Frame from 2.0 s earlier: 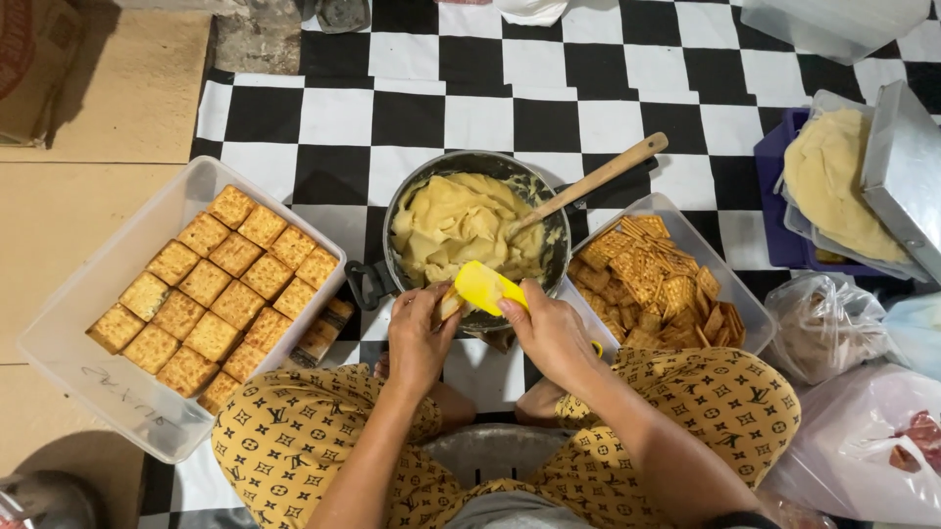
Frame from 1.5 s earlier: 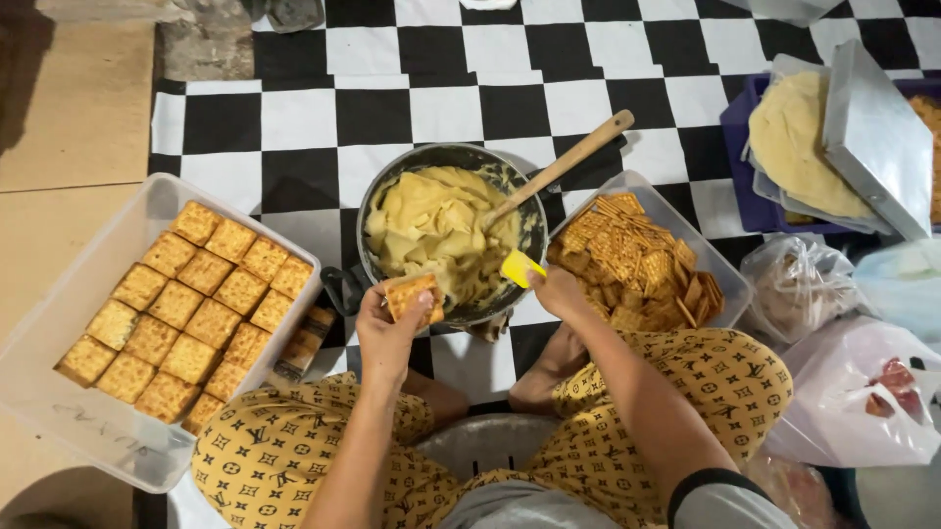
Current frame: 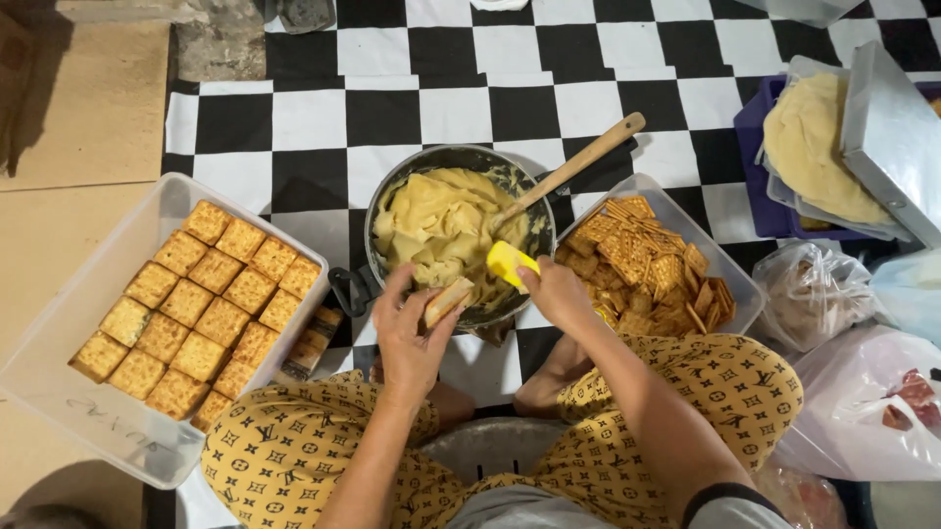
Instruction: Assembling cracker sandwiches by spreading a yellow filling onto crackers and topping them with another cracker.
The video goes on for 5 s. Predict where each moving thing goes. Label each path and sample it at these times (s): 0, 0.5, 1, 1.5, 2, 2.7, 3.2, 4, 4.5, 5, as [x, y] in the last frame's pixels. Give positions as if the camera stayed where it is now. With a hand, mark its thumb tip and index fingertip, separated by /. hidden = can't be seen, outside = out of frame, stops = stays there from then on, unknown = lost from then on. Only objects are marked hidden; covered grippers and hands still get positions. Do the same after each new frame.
yellow plastic spatula: [525, 270] [583, 274] [500, 292] [506, 286] [501, 294] [511, 290] [559, 277] [507, 286] [561, 270] [518, 281]
square cracker sandwich with yellow filling: [448, 301] [439, 298] [441, 309] [443, 302] [441, 302] [445, 303] [437, 299] [444, 302] [422, 295] [445, 300]
left hand: [459, 307]/[439, 291] [458, 302]/[435, 287] [458, 312]/[442, 298] [461, 314]/[436, 292] [460, 313]/[442, 293] [460, 306]/[445, 289] [459, 305]/[433, 279] [461, 306]/[445, 287] [442, 297]/[414, 285] [460, 312]/[440, 293]
right hand: [520, 271]/[537, 276] [571, 275]/[593, 282] [489, 293]/[510, 292] [497, 286]/[518, 295] [493, 294]/[512, 300] [501, 292]/[519, 297] [555, 282]/[572, 286] [501, 287]/[518, 290] [562, 271]/[576, 282] [509, 284]/[527, 286]

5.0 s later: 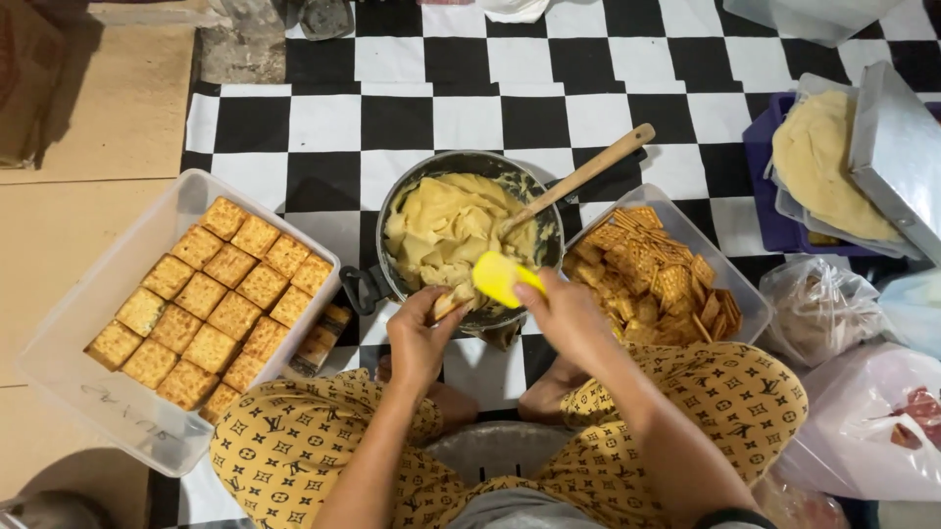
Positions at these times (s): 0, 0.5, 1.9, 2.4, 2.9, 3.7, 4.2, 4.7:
yellow plastic spatula: [526, 285] [516, 297] [523, 293] [522, 292] [515, 294] [558, 272] [515, 291] [515, 295]
left hand: [467, 314]/[449, 294] [470, 314]/[456, 294] [467, 314]/[454, 295] [463, 307]/[447, 288] [467, 312]/[450, 288] [451, 299]/[427, 278] [461, 308]/[447, 286] [466, 309]/[454, 293]
right hand: [518, 287]/[535, 290] [507, 300]/[530, 308] [514, 294]/[534, 302] [513, 291]/[531, 305] [505, 296]/[525, 311] [553, 272]/[565, 280] [506, 294]/[525, 294] [506, 297]/[528, 304]

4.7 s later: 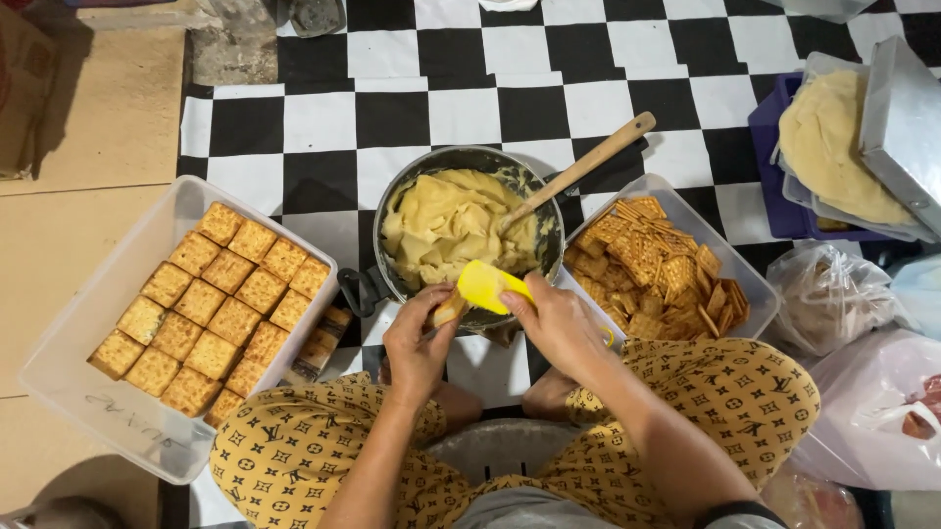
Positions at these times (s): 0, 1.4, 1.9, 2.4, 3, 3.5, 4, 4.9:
yellow plastic spatula: [513, 294] [511, 294] [530, 284] [572, 266] [555, 264] [496, 283] [517, 277] [519, 306]
square cracker sandwich with yellow filling: [448, 307] [448, 305] [459, 301] [424, 302] [441, 301] [434, 298] [450, 303] [466, 323]
left hand: [464, 310]/[450, 294] [465, 314]/[450, 293] [472, 311]/[456, 293] [411, 295]/[422, 287] [434, 290]/[430, 282] [423, 294]/[427, 295] [451, 299]/[433, 278] [466, 347]/[453, 314]
right hand: [504, 296]/[527, 302] [506, 298]/[529, 308] [520, 287]/[539, 292] [572, 268]/[584, 280] [552, 265]/[556, 282] [499, 280]/[500, 303] [501, 274]/[507, 280] [488, 342]/[500, 294]

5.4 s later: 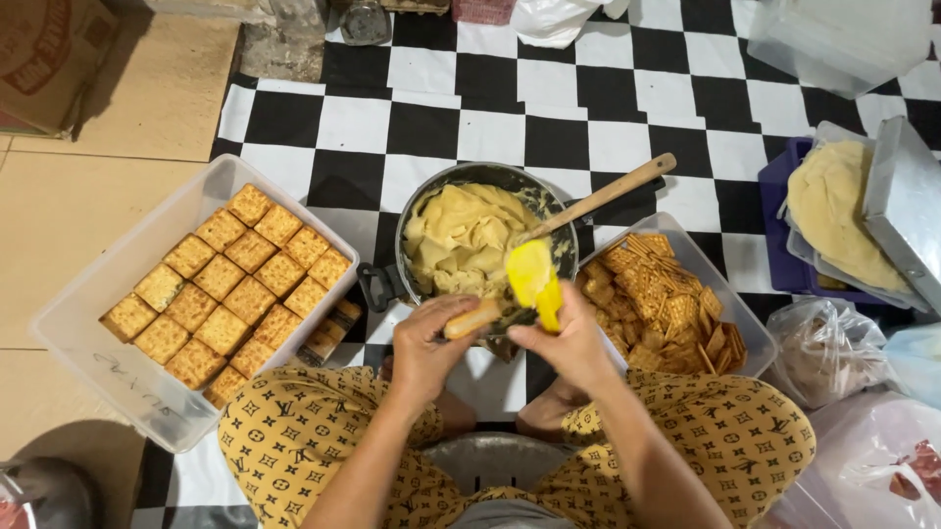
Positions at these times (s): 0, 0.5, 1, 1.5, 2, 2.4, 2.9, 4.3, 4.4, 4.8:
yellow plastic spatula: [547, 301] [512, 327] [531, 304] [572, 292] [540, 304] [533, 307] [579, 289] [558, 290] [551, 285] [525, 296]
square cracker sandwich with yellow filling: [472, 319] [452, 309] [465, 309] [435, 296] [466, 307] [471, 308] [459, 301] [466, 302] [470, 297] [473, 304]
left hand: [486, 333]/[475, 306] [462, 318]/[456, 291] [470, 314]/[464, 293] [458, 310]/[434, 285] [479, 319]/[468, 296] [484, 318]/[475, 295] [469, 307]/[451, 284] [466, 290]/[458, 284] [475, 293]/[461, 283] [489, 312]/[468, 291]
right hand: [504, 337]/[525, 297] [504, 332]/[524, 334] [524, 306]/[539, 310] [572, 295]/[583, 305] [534, 307]/[545, 315] [529, 308]/[542, 319] [578, 291]/[584, 302] [558, 295]/[549, 310] [552, 298]/[541, 306] [528, 317]/[529, 292]

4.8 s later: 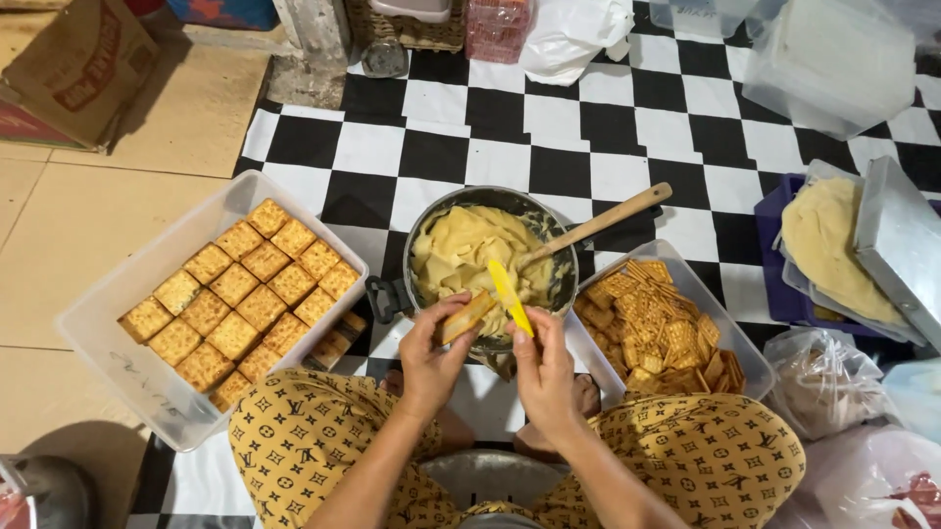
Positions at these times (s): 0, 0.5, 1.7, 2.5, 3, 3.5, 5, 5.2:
yellow plastic spatula: [516, 312] [490, 316] [533, 339] [544, 331] [509, 357] [521, 340] [537, 337] [539, 335]
square cracker sandwich with yellow filling: [466, 317] [467, 321] [467, 327] [476, 338] [459, 327] [461, 334] [467, 331] [468, 329]
left hand: [481, 325]/[462, 305] [479, 326]/[461, 308] [472, 332]/[456, 305] [498, 349]/[482, 322] [473, 329]/[465, 307] [477, 334]/[471, 310] stops
right hand: [517, 331]/[520, 308] [494, 337]/[493, 307] [508, 342]/[518, 337] [511, 350]/[531, 319] [502, 363]/[522, 361] [513, 344]/[535, 346] [526, 342]/[537, 344] [528, 339]/[539, 344]

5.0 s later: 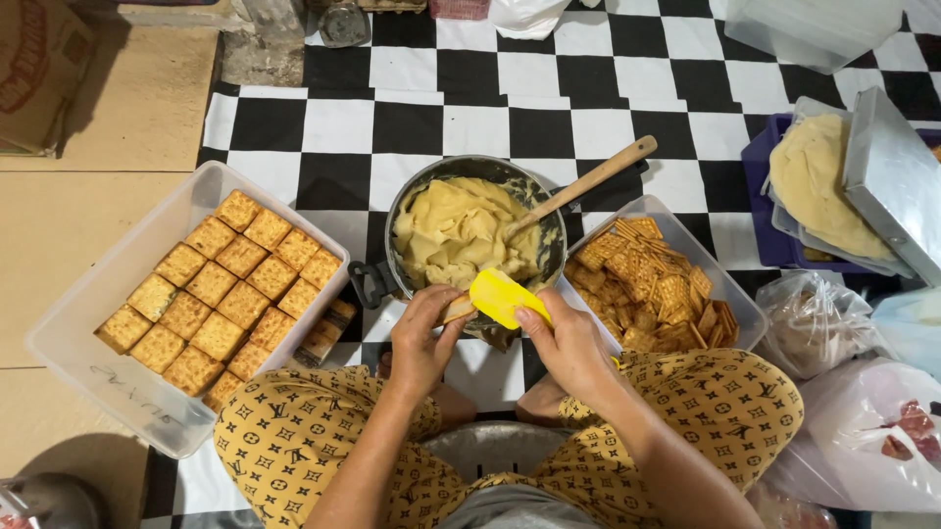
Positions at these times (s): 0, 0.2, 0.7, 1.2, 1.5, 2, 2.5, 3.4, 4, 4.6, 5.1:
yellow plastic spatula: [531, 309] [532, 306] [559, 286] [603, 297] [472, 278] [643, 223] [611, 229] [827, 250] [866, 282] [858, 273] [783, 259]
square cracker sandwich with yellow filling: [457, 309] [458, 307] [438, 301] [376, 289] [386, 311] [189, 381] [219, 413] hidden hidden hidden hidden
plain square cracker: hidden hidden hidden hidden hidden hidden hidden hidden hidden [623, 270] [488, 187]
left hand: [470, 313]/[461, 293] [470, 313]/[460, 293] [434, 296]/[428, 281] [355, 286]/[367, 281] [372, 306]/[373, 293] [166, 379]/[183, 379] [222, 408]/[223, 417] [561, 312]/[561, 309] [602, 289]/[615, 270] [621, 291]/[628, 281] [473, 199]/[487, 190]
right hand: [520, 314]/[531, 315] [521, 311]/[534, 314] [556, 288]/[567, 290] [594, 300]/[607, 301] [475, 274]/[467, 278] [643, 230]/[634, 236] [614, 224]/[616, 241] [828, 276]/[824, 240] [856, 311]/[845, 275] [850, 309]/[836, 267] [784, 288]/[775, 257]

